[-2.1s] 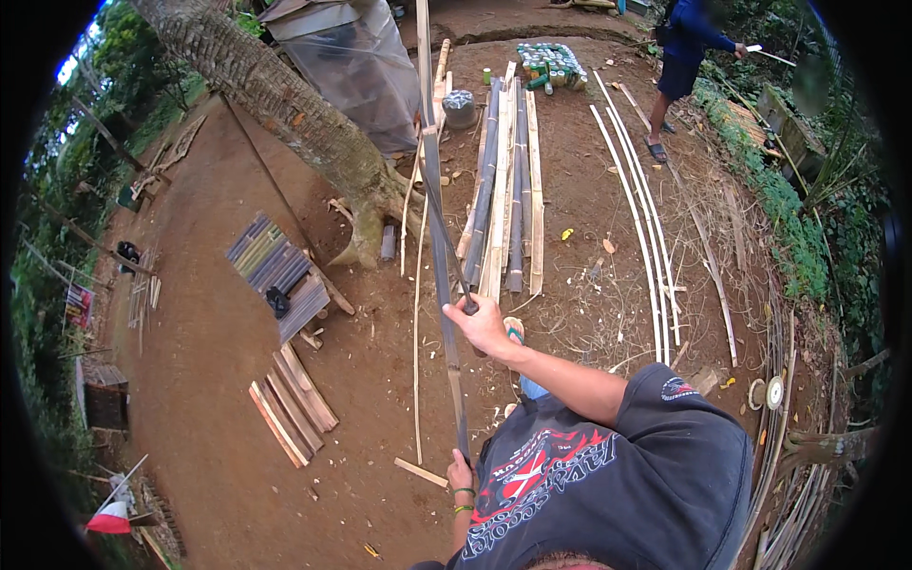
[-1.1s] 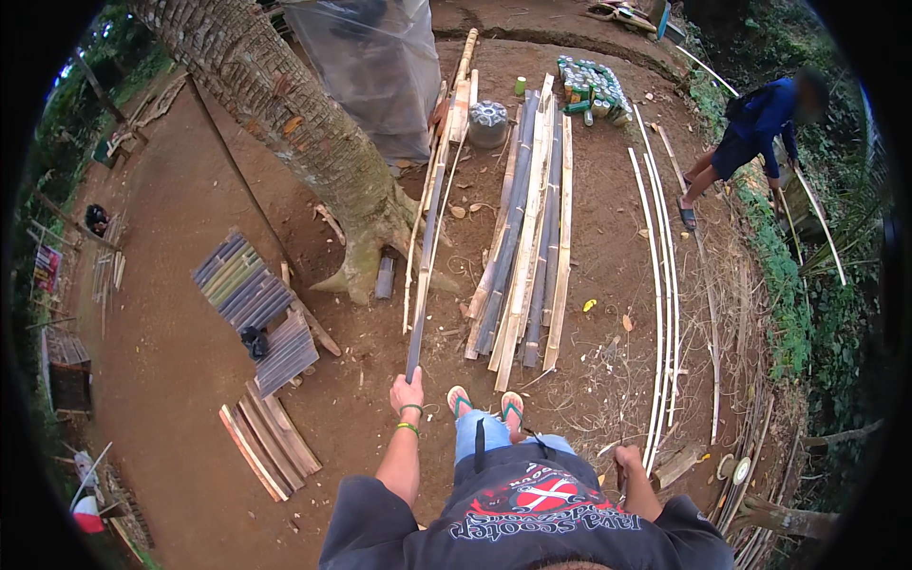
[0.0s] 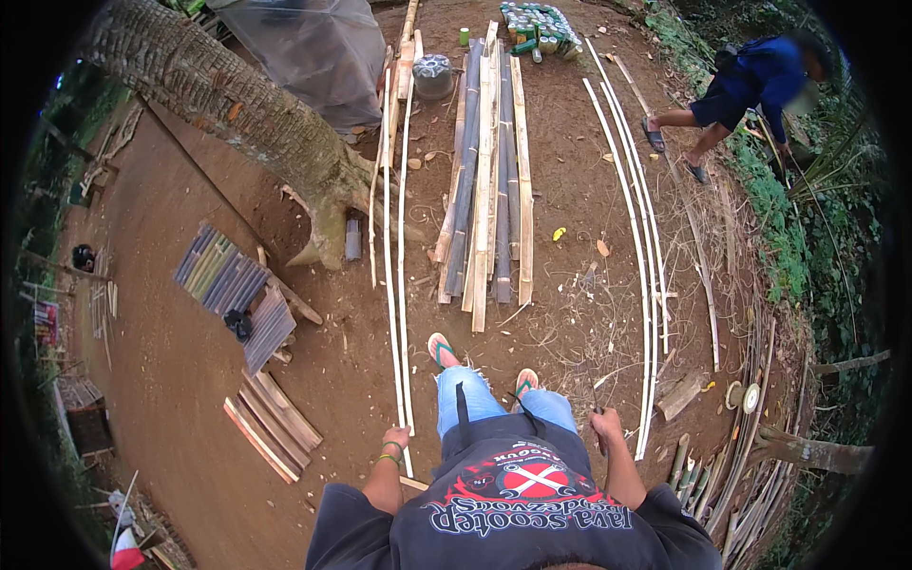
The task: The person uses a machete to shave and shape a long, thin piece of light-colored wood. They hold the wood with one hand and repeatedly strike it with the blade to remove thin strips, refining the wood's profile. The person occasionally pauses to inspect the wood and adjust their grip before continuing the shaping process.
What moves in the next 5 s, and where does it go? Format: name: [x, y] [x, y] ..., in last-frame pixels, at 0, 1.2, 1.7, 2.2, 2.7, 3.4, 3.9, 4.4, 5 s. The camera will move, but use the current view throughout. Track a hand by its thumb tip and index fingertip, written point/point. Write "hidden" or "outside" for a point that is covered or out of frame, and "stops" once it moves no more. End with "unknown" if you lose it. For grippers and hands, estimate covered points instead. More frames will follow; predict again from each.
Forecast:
machete with wooden handle: [598, 416] [640, 501] [630, 442] [630, 431] [615, 444] [553, 555] outside outside outside
long pale bamboo strip: [638, 249] [638, 249] [638, 249] [641, 381] [632, 375] [612, 440] [610, 566] outside outside
long bamboo strip with dark gray skin: [402, 249] [397, 285] stops
left hand: [410, 425]/[408, 433] [539, 535]/[524, 533] [564, 545]/[538, 543] [571, 542]/[546, 542] [569, 539]/[545, 535] [536, 559]/[533, 551] outside outside unknown
right hand: [592, 419]/[593, 423] [637, 519]/[640, 515] [632, 468]/[634, 463] [626, 456]/[632, 450] [614, 467]/[618, 462] outside outside outside outside

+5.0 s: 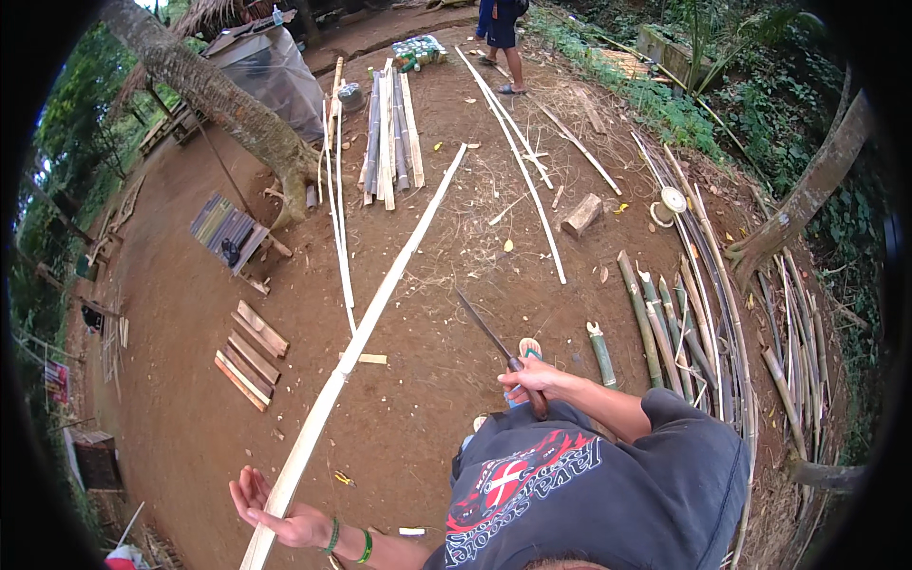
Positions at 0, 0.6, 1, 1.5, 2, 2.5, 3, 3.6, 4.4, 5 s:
machete with wooden handle: [496, 342] [463, 334] [390, 297] [456, 346] [440, 324] [424, 337] [356, 420] [385, 345] [381, 313] [366, 299]
long pale bamboo strip: [382, 296] [374, 329] [377, 348] [364, 374] [376, 407] [360, 404] [365, 385] [383, 353] [362, 369] [374, 400]
left hand: [249, 509]/[234, 479] [252, 540]/[284, 522] outside/[304, 556] outside/[287, 566] outside [337, 554]/[352, 530] [324, 559]/[341, 537] [355, 536]/[371, 515] outside/[341, 527] outside
right hand: [500, 376]/[509, 379] [453, 343]/[461, 348] [411, 339]/[420, 334] [469, 370]/[478, 368] [440, 334]/[444, 334] [437, 370]/[444, 365] [441, 439]/[454, 423] [451, 379]/[461, 373] [405, 370]/[419, 373] [362, 352]/[377, 345]

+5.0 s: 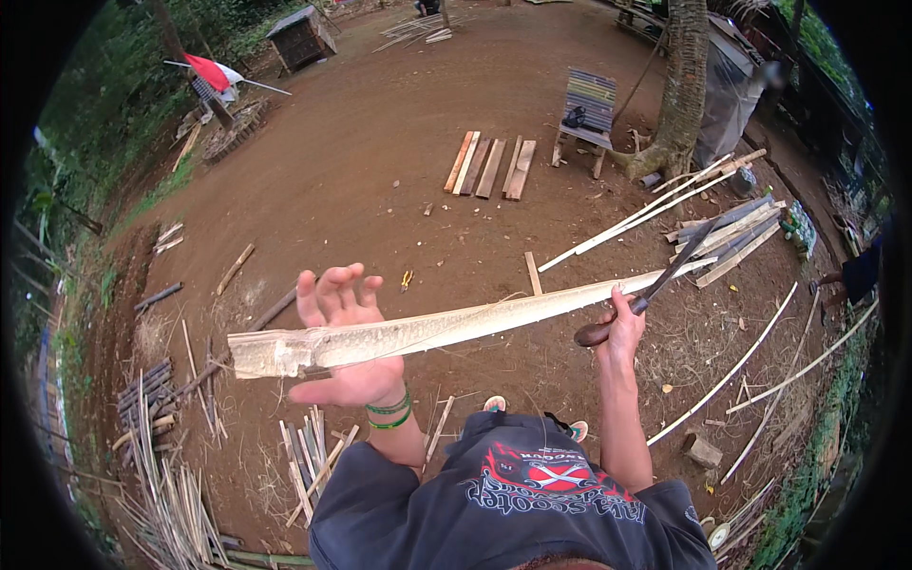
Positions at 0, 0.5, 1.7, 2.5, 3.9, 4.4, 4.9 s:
machete with wooden handle: [663, 279] [647, 266] [686, 250] [626, 289] [541, 275] [604, 284] [553, 317]
long pale bamboo strip: [549, 304] [531, 296] [619, 290] [615, 265] [672, 256] [678, 262] [678, 273]
left hand: [294, 411]/[301, 273] [173, 351]/[240, 339] [188, 356]/[244, 355] [354, 254]/[421, 289] [587, 341]/[535, 344] [542, 321]/[531, 350] [466, 319]/[501, 358]
right hand: [616, 287]/[624, 299] [600, 282]/[608, 292] [629, 282]/[632, 285] [594, 376]/[595, 388] [601, 363]/[599, 389] [612, 361]/[607, 389] [595, 384]/[596, 399]

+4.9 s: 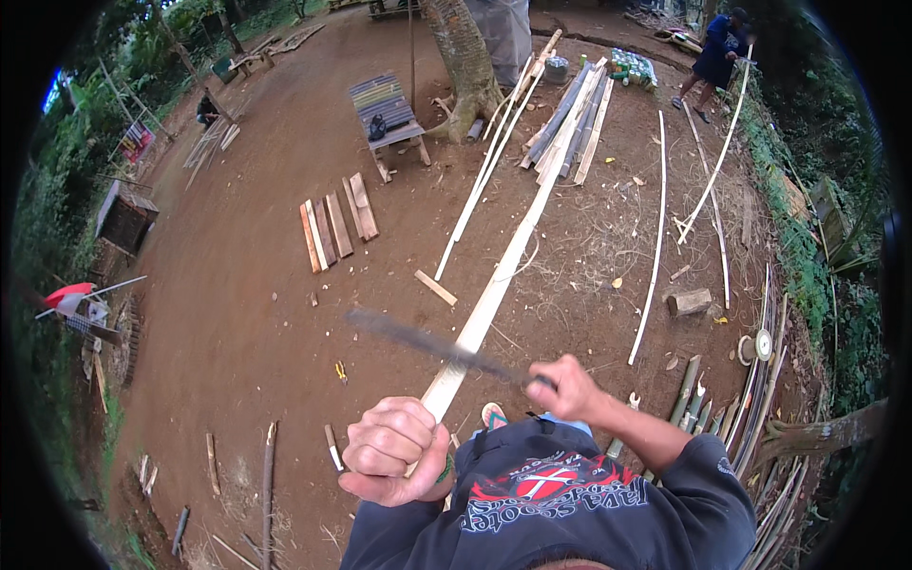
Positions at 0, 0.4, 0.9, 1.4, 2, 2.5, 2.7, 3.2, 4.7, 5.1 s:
machete with wooden handle: [449, 352] [478, 328] [516, 268] [504, 279] [464, 334] [540, 258] [526, 252] [514, 244] [463, 308] [496, 259]
long pale bamboo strip: [510, 259] [497, 269] [497, 252] [508, 229] [516, 230] [539, 220] [539, 205] [525, 222] [559, 213] [532, 222]
left hand: [335, 478]/[402, 467] [388, 463]/[389, 474] [324, 449]/[384, 452] [323, 458]/[383, 456] [303, 452]/[367, 450] [332, 436]/[396, 432] [333, 423]/[400, 422] [309, 411]/[381, 410] [351, 443]/[419, 431] [374, 431]/[423, 420]
right hand: [530, 379]/[545, 384] [547, 359]/[560, 367] [557, 319]/[572, 334] [551, 328]/[566, 344] [542, 339]/[559, 340] [574, 295]/[589, 309] [561, 295]/[578, 318] [562, 301]/[569, 334] [550, 339]/[560, 348] [561, 316]/[575, 346]

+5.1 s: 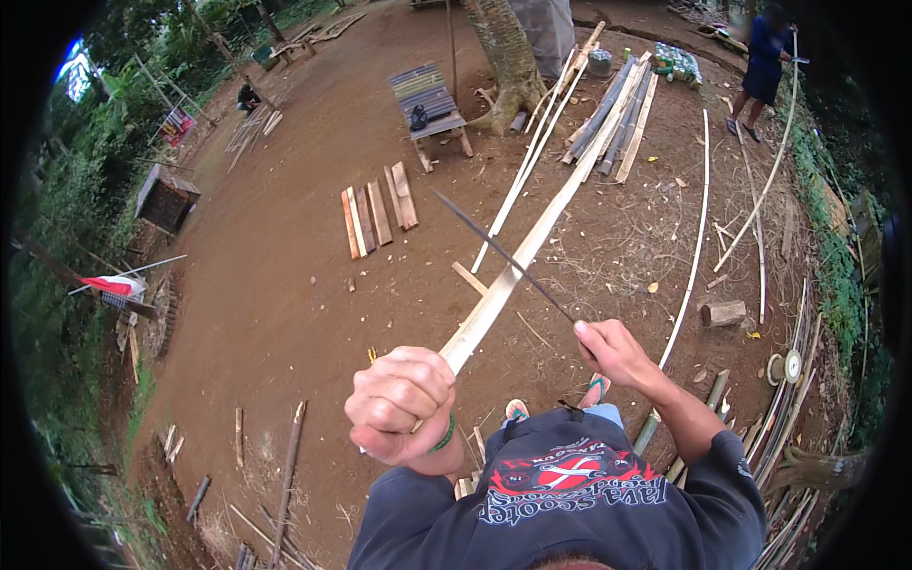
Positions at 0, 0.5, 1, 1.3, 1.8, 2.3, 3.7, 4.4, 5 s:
machete with wooden handle: [516, 266] [533, 266] [523, 276] [587, 259] [605, 245] [577, 209] [421, 328] [396, 344] [424, 332]
long pale bamboo strip: [530, 247] [546, 255] [525, 245] [543, 246] [565, 237] [540, 278] [552, 266] [567, 256] [564, 258]
left hand: [355, 437]/[410, 428] [377, 469]/[432, 445] [343, 495]/[403, 463] [318, 482]/[382, 460] [297, 468]/[365, 457] [335, 507]/[380, 454] [462, 372]/[445, 379] [477, 365]/[459, 371] [473, 359]/[460, 369]
right hand: [575, 329]/[589, 359] [581, 333]/[598, 357] [580, 321]/[598, 341] [596, 294]/[606, 318] [597, 286]/[593, 309] [544, 254]/[548, 263] [503, 412]/[528, 418] [520, 401]/[547, 407] [522, 394]/[547, 403]

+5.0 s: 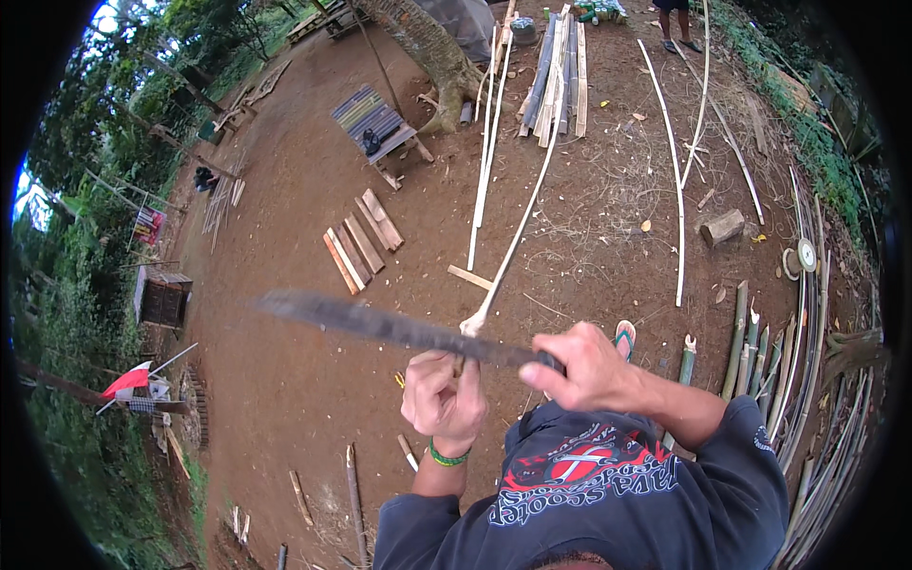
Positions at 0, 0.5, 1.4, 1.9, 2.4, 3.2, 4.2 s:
machete with wooden handle: [413, 335] [409, 331] [409, 342] [422, 317] [408, 335] [485, 226] [443, 329]
left hand: [468, 347]/[457, 360] [469, 353]/[455, 361] [468, 345]/[457, 355] [462, 353]/[446, 367] [462, 339]/[449, 353] [455, 362]/[438, 376] [458, 345]/[446, 357]
right hand: [525, 367]/[557, 369] [528, 363]/[559, 364] [530, 369]/[559, 365] [546, 339]/[569, 345] [527, 376]/[559, 368] [548, 312]/[571, 323] [545, 354]/[570, 351]

